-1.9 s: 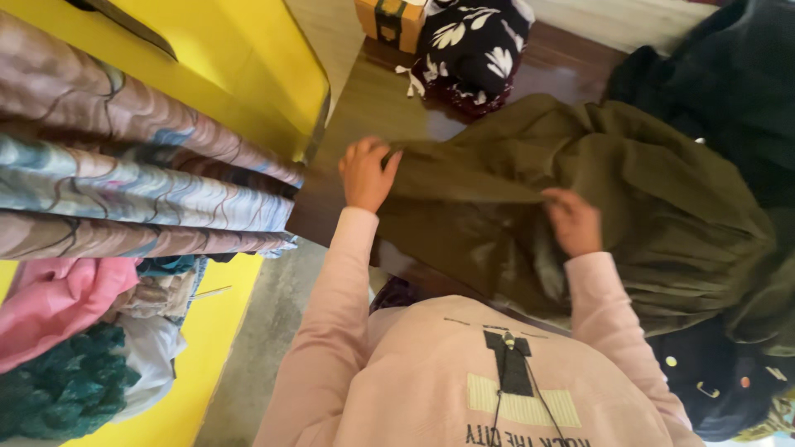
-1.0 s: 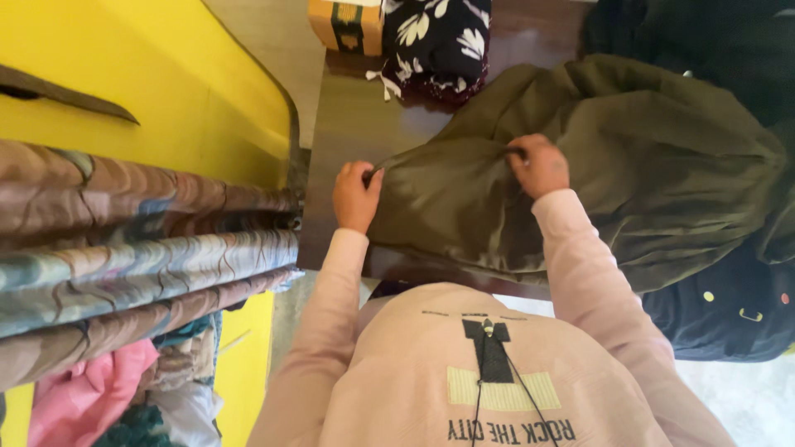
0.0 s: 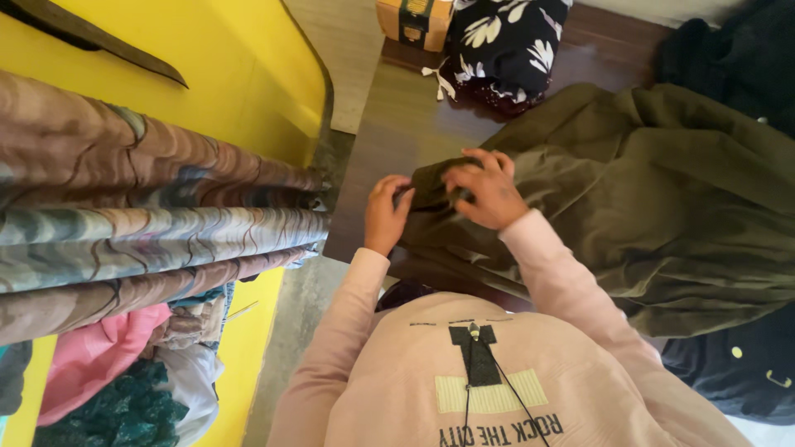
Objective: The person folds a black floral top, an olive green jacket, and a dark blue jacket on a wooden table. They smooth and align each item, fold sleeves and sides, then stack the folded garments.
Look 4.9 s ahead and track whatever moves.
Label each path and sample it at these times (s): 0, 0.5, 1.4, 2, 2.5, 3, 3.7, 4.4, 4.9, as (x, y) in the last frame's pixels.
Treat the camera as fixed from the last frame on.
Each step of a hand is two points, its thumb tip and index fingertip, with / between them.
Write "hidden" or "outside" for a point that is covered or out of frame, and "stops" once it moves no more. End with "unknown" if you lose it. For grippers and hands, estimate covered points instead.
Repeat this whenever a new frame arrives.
olive green garment: (627, 205) (625, 189) (616, 196) (606, 207) (605, 207) (615, 202) (635, 215) (651, 239) (634, 243)
left hand: (413, 193)/(408, 183) (407, 199)/(398, 196) (422, 170)/(406, 134) (475, 184)/(475, 159) (490, 193)/(492, 156) (535, 218)/(550, 184) (618, 276)/(637, 247) (766, 269)/(759, 253) outside
right hand: (466, 202)/(456, 187) (439, 174)/(435, 152) (564, 233)/(596, 206) (640, 173)/(664, 141) (603, 139)/(627, 105) (588, 195)/(590, 183) (677, 292)/(691, 281) outside outside

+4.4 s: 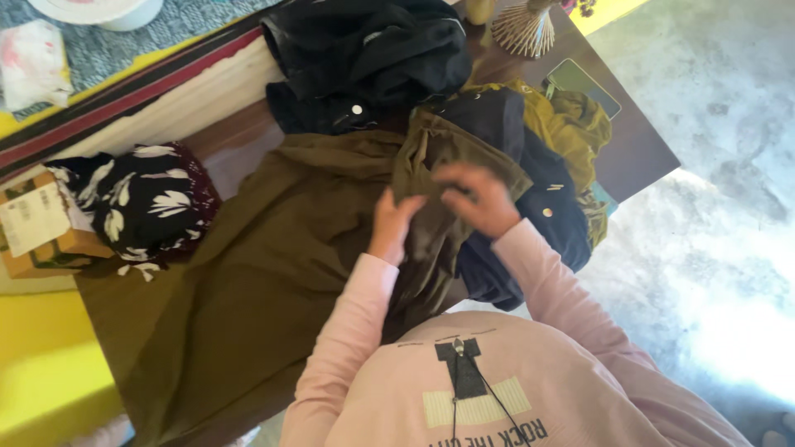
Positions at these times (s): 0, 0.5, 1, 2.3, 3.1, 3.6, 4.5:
olive green garment: (329, 255) (320, 270) (315, 276) (335, 254) (341, 254) (305, 271) (330, 266)
left hand: (419, 197)/(415, 185) (465, 207)/(434, 168) (454, 248)/(455, 218) (326, 241)/(296, 227) (424, 214)/(415, 187) (369, 224)/(355, 210) (316, 229)/(341, 223)
right hand: (450, 203)/(444, 180) (493, 194)/(484, 193) (492, 195)/(485, 178) (450, 187)/(450, 153) (509, 156)/(528, 140) (411, 210)/(406, 177) (358, 169)/(354, 148)

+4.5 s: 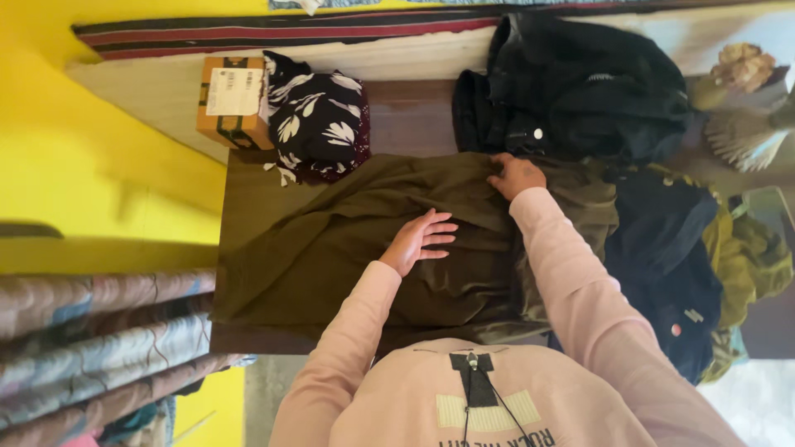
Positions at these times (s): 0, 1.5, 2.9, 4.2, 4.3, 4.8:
olive green garment: (416, 248) (412, 256) (417, 277) (388, 281) (385, 276) (397, 288)
left hand: (430, 210)/(448, 216) (416, 286)/(414, 276) (499, 280)/(518, 270) (463, 253)/(481, 250) (455, 253)/(467, 248) (488, 280)/(483, 248)
right hand: (488, 178)/(494, 157) (469, 214)/(471, 195) (601, 264)/(595, 247) (500, 264)/(507, 246) (478, 267)/(485, 248) (534, 262)/(544, 244)

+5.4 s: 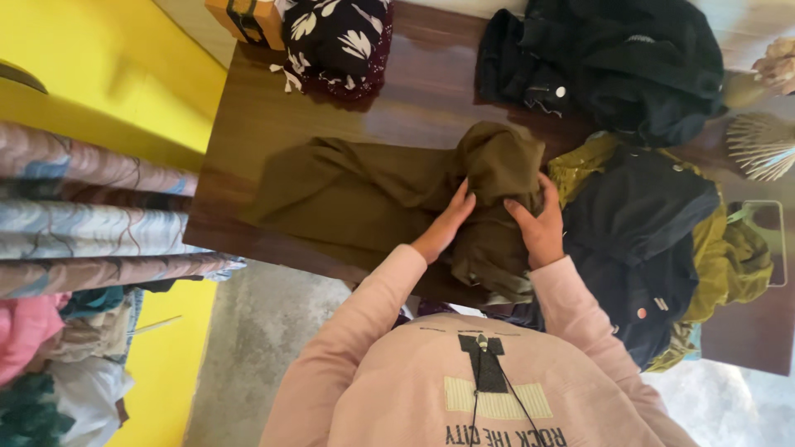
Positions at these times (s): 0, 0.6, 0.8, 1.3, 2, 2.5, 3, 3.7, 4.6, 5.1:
olive green garment: (416, 205) (410, 214) (413, 218) (398, 195) (346, 189) (367, 192) (336, 193) (272, 142) (246, 140) (236, 148)
left hand: (468, 200)/(470, 180) (439, 213)/(431, 180) (448, 230)/(454, 189) (373, 174)/(395, 168) (337, 176)/(315, 135) (340, 181)/(339, 157) (298, 181)/(282, 163) (233, 130)/(199, 99) (319, 151)/(302, 109) (499, 234)/(498, 201)
right hand: (510, 206)/(532, 177) (472, 212)/(475, 190) (482, 210)/(502, 194) (403, 209)/(413, 169) (389, 179)/(405, 156) (375, 180)/(394, 156) (379, 182)/(400, 157) (276, 138)/(302, 109) (358, 176)/(364, 151) (523, 233)/(519, 221)

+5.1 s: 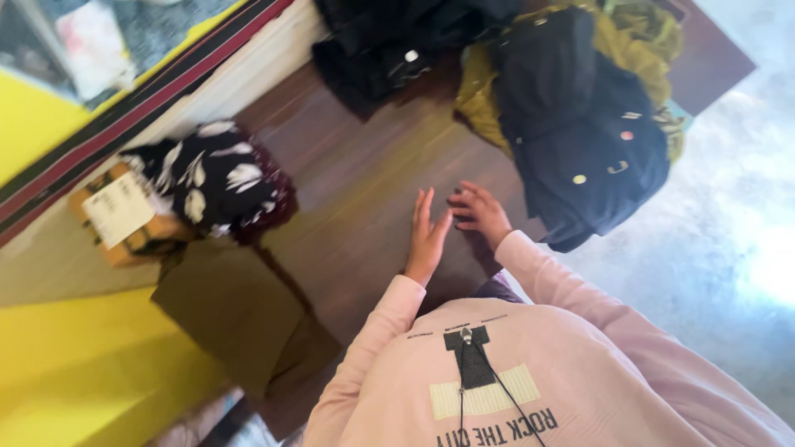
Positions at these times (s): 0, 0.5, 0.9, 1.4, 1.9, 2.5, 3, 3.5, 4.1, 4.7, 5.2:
dark navy buttoned garment: (584, 130) (566, 188) (558, 178) (491, 166) (386, 206) (401, 261) (401, 262) (402, 240) (370, 236) (346, 198) (363, 203)
left hand: (446, 214)/(427, 188) (522, 192)/(513, 173) (517, 170)/(509, 133) (414, 155)/(424, 148) (280, 212)/(291, 200) (331, 267)/(263, 228) (333, 255)/(355, 246) (325, 252)/(341, 239) (284, 205)/(284, 200) (110, 236)/(67, 213) (207, 255)/(186, 245)
right hand: (469, 194)/(462, 185) (583, 169)/(611, 144) (535, 185)/(537, 148) (466, 209)/(485, 140) (371, 248)/(363, 225) (334, 228)/(316, 218) (370, 217)/(362, 188) (405, 191)/(414, 174) (371, 251)/(391, 194) (456, 189)/(443, 159) (414, 194)/(420, 171)

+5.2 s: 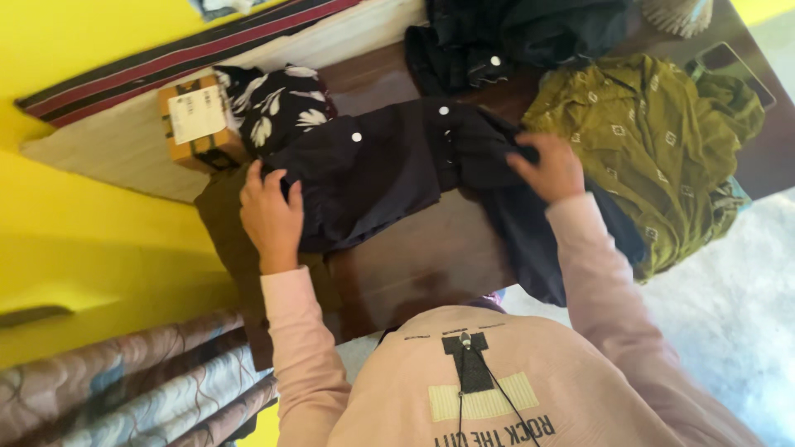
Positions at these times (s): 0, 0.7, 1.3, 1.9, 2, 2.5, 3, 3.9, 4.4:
dark navy buttoned garment: (435, 168) (396, 175) (418, 164) (411, 164) (411, 165) (407, 174) (398, 182) (399, 186) (421, 193)
left hand: (298, 185)/(281, 171) (459, 210)/(463, 178) (439, 199)/(417, 148) (407, 207)/(390, 184) (386, 203)/(382, 187) (499, 179)/(502, 166) (535, 165)/(524, 153) (308, 155)/(324, 127) (599, 156)/(615, 118)
right hand: (508, 160)/(520, 138) (474, 234)/(481, 207) (561, 137)/(565, 117) (534, 168)/(539, 131) (511, 200)/(505, 162) (606, 138)/(629, 106) (536, 214)/(529, 192) (606, 148)/(623, 121) (633, 169)/(617, 158)

